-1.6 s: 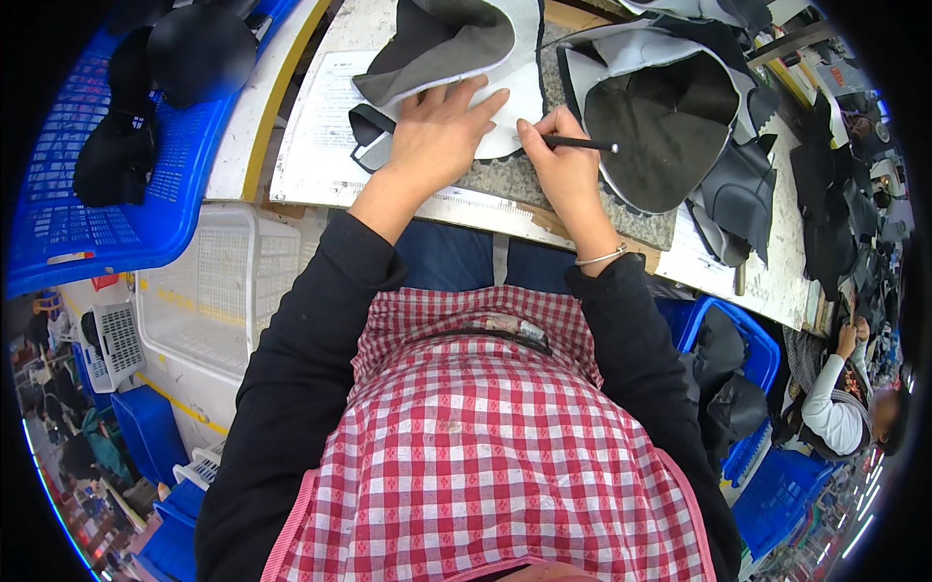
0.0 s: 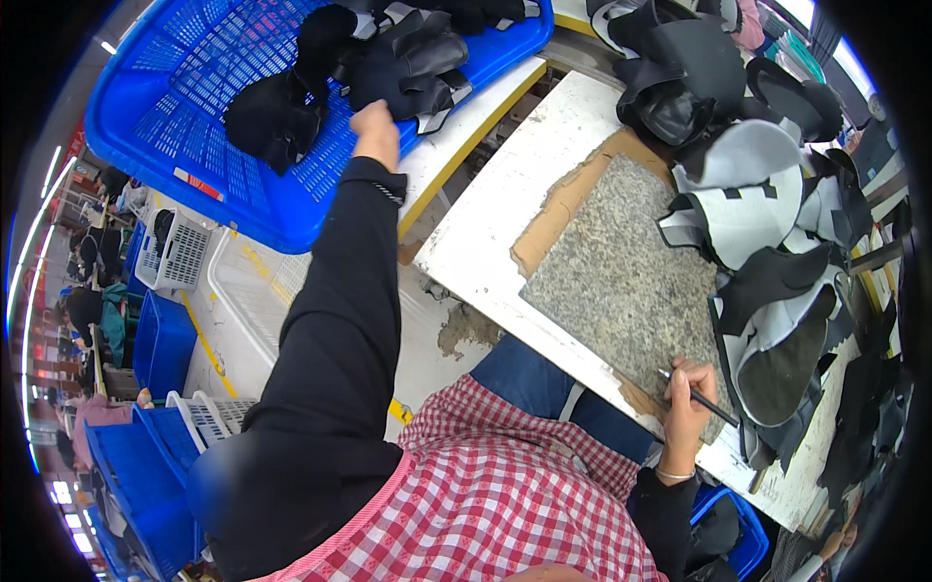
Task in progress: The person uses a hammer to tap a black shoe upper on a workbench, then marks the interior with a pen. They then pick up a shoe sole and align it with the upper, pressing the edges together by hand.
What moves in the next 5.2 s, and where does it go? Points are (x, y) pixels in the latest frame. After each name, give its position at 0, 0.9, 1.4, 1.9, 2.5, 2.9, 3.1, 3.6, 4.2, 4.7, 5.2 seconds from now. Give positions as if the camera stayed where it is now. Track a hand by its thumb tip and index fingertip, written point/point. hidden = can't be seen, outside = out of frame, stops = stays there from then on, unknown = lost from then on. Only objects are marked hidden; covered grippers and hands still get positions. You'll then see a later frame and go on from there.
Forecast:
black marking pen: (702, 400) (693, 384) (677, 370) (695, 381) (687, 387) (684, 398) (683, 398) (696, 399) (676, 328) (672, 329) (682, 335)
black shoe upper with gray lining: (408, 73) (631, 255) (623, 248) (631, 252) (806, 294) (824, 330) stops
black shoe upper with gray lining: (473, 12) (473, 12) (473, 12) (473, 12) (473, 12) (473, 12) (468, 72) (608, 218) (592, 216) (587, 215) (585, 205)
left hand: (371, 80)/(364, 85) (604, 367)/(611, 321) (613, 352)/(617, 304) (610, 348)/(623, 320) (724, 134)/(753, 112) (590, 122)/(586, 98) (471, 123)/(470, 94) (615, 312)/(621, 283) (624, 290)/(624, 273) (627, 292)/(626, 273) (576, 158)/(571, 142)
right hand: (678, 368)/(681, 385) (666, 357)/(672, 363) (645, 341)/(654, 355) (659, 349)/(664, 367) (657, 362)/(662, 377) (651, 369)/(661, 385) (649, 370)/(660, 386) (675, 371)/(679, 385) (636, 302)/(648, 315) (634, 306)/(644, 321) (640, 320)/(649, 335)

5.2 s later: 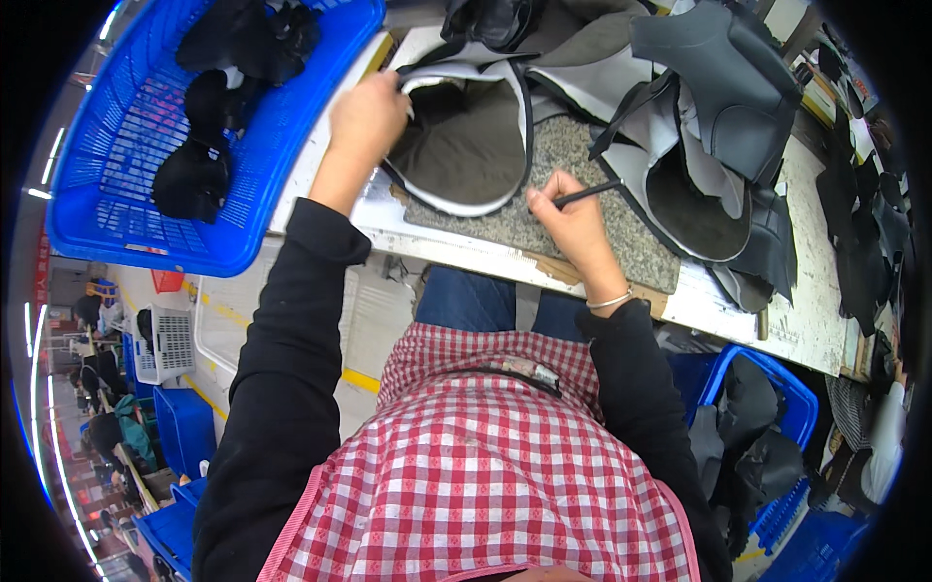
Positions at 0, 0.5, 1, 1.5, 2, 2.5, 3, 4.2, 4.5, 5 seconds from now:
black marking pen: (580, 194) (589, 205) (586, 215) (579, 209) (586, 215) (550, 187) (561, 187) (572, 201) (572, 190) (574, 199)
large blue plastic basket: (197, 131) (197, 131) (197, 131) (197, 131) (197, 131) (197, 131) (197, 131) (197, 131) (194, 140) (168, 172)
black shoe upper with gray lining: (459, 131) (688, 22) (691, 37) stops
black shoe upper with gray lining: (191, 180) (191, 180) (197, 183) (231, 131) (454, 137) (460, 138) (459, 136) (579, 30) stops
left hand: (402, 91)/(396, 82) (608, 58)/(620, 5) (166, 197)/(156, 198) (238, 90)/(232, 78) (490, 182)/(498, 143) (491, 192)/(498, 154) (492, 190)/(495, 167) (126, 182)/(78, 220) (135, 231)/(123, 234) (152, 221)/(111, 234)
right hand: (526, 196)/(546, 208) (544, 202)/(563, 217) (540, 213)/(561, 224) (537, 204)/(557, 215) (532, 202)/(549, 209) (505, 182)/(524, 193) (516, 181)/(531, 194) (524, 195)/(541, 208) stops

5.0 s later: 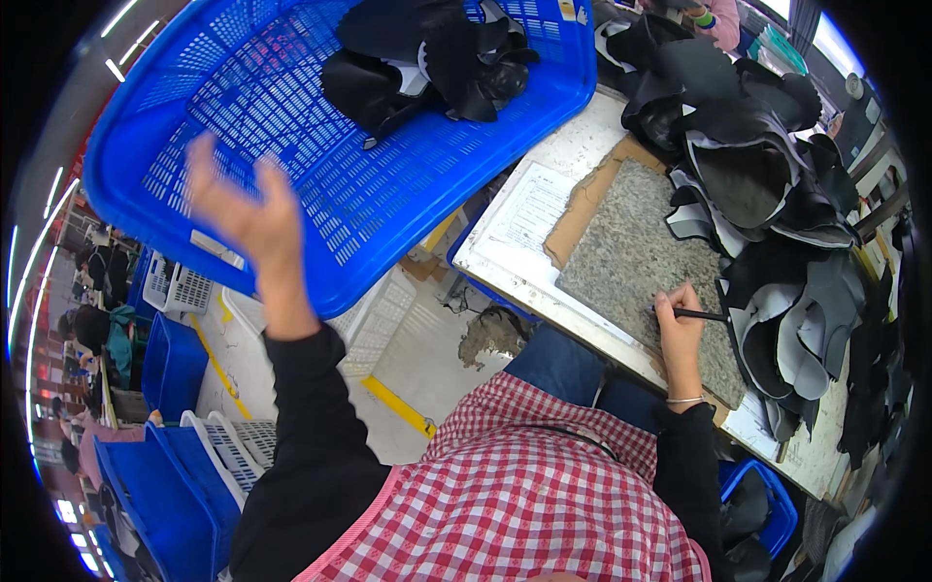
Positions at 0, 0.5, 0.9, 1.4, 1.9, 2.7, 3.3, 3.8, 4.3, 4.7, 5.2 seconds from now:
black marking pen: (692, 313) (689, 321) (684, 317) (681, 312) (672, 311) (719, 335) (682, 295) (712, 321) (607, 282) (600, 270) (657, 294)
black shoe upper with gray lining: (488, 70) (488, 70) (547, 136) (540, 122) (540, 122) (613, 213) (610, 216) (622, 222) (615, 213) (606, 198) (704, 208)
black shoe upper with gray lining: (405, 32) (427, 28) (446, 95) (447, 106) (457, 85) (511, 166) (511, 166) (511, 166) (511, 166) (511, 166) (499, 188)
left hand: (276, 156)/(217, 144) (443, 46)/(430, 43) (440, 145)/(434, 139) (433, 68)/(430, 85) (469, 42)/(453, 30) (616, 274)/(644, 262) (622, 288)/(650, 261) (580, 283)/(590, 255) (527, 234)/(517, 201) (518, 171)/(513, 177) (531, 259)/(511, 197)
right hand: (658, 293)/(668, 307) (652, 300)/(664, 314) (648, 298)/(659, 312) (645, 292)/(657, 306) (639, 293)/(649, 306) (687, 309)/(694, 322) (651, 278)/(661, 290) (688, 277)/(686, 275) (588, 285)/(603, 258) (582, 282)/(607, 224) (751, 155)/(753, 142)

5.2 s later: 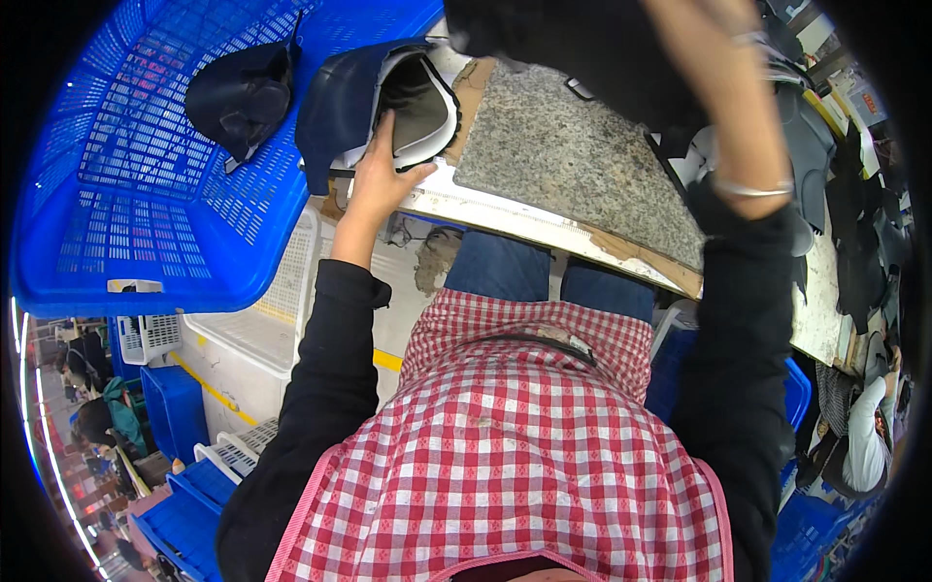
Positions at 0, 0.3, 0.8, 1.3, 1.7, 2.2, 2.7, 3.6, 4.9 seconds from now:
black marking pen: (572, 162) (621, 171) (708, 195) (642, 195) (638, 191) (657, 199) (665, 209) (657, 219) (636, 197)
black shoe upper with gray lining: (582, 44) (639, 46) (740, 66) (740, 66) (740, 66) (740, 66) (740, 66) hidden hidden
black shoe upper with gray lining: (376, 109) (366, 93) (527, 114) (522, 113) (521, 120) (538, 110) outside (720, 40) (720, 40)
black shoe upper with gray lining: (240, 99) (240, 99) (240, 99) (240, 99) (240, 99) (240, 99) (240, 99) outside (545, 109)
left hand: (431, 167)/(391, 113) (395, 126)/(397, 99) (553, 206)/(566, 154) (551, 149)/(550, 133) (547, 152)/(547, 136) (504, 87)/(472, 42) unknown

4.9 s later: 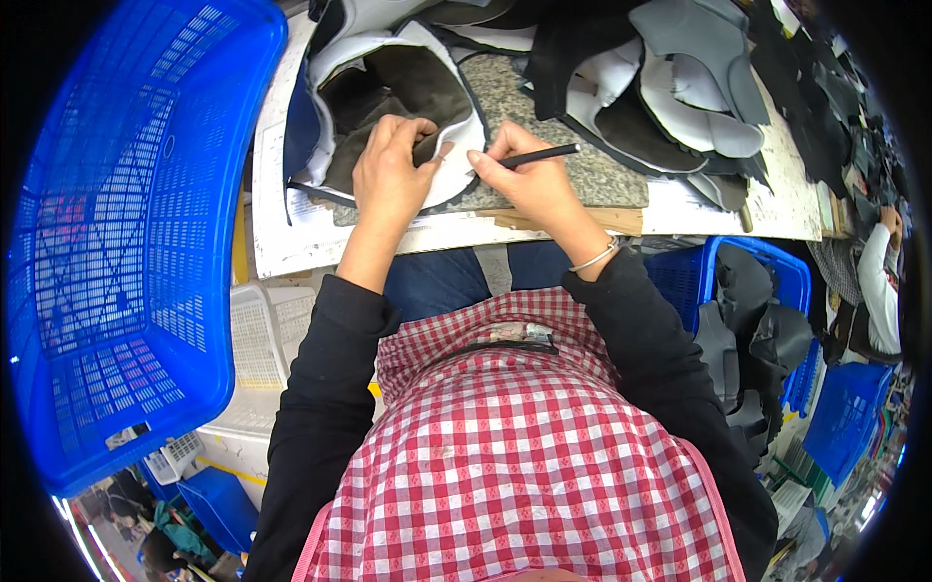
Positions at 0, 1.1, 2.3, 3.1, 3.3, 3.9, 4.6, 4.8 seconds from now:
black marking pen: (530, 157) (547, 159) (521, 162) (623, 185) (651, 194) hidden hidden hidden
black shoe upper with gray lining: (390, 113) (383, 114) (383, 114) (359, 120) (369, 124) (322, 114) (338, 26) (379, 51)
right hand: (469, 158)/(496, 165) (488, 155)/(510, 164) (475, 165)/(491, 164) (634, 190)/(644, 194) (653, 218)/(657, 199) (628, 173)/(632, 167) (620, 157)/(629, 153) (591, 199)/(602, 168)

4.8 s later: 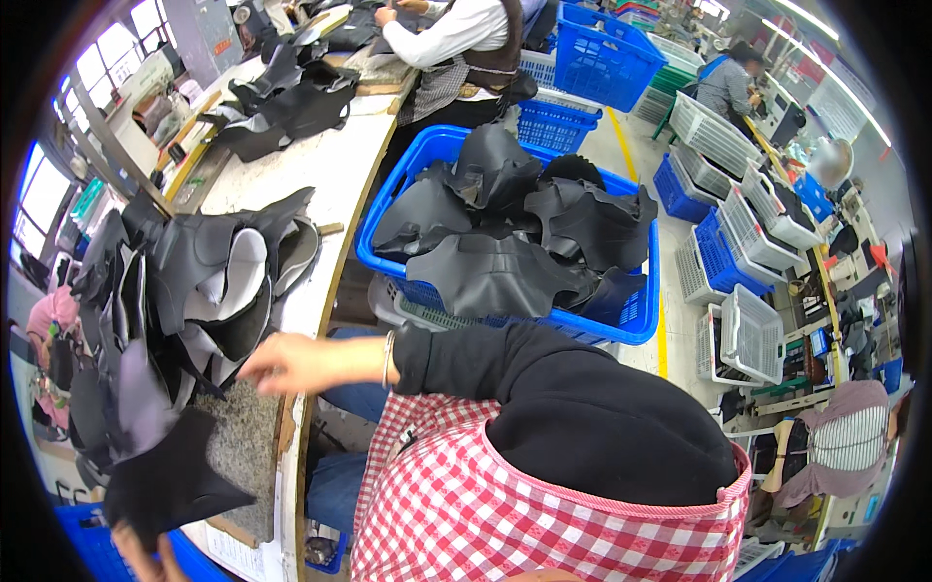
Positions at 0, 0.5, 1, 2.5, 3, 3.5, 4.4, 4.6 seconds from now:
black shoe upper with gray lining: (167, 473) (242, 426) (227, 460) (223, 484) (220, 486) (244, 480) (260, 484) (264, 497)
left hand: (155, 533)/(134, 514) (291, 505)/(275, 493) (299, 516)/(272, 499) (273, 555)/(258, 546) (263, 542)/(250, 533) (303, 529)/(279, 518) (292, 529)/(281, 527) (252, 506)/(236, 504)
right hand: (273, 389)/(256, 374) (311, 465)/(308, 448) (248, 364)/(229, 391) (258, 436)/(271, 452) (244, 470)/(227, 479) (283, 468)/(274, 473) (309, 469)/(286, 479) (279, 462)/(264, 457)

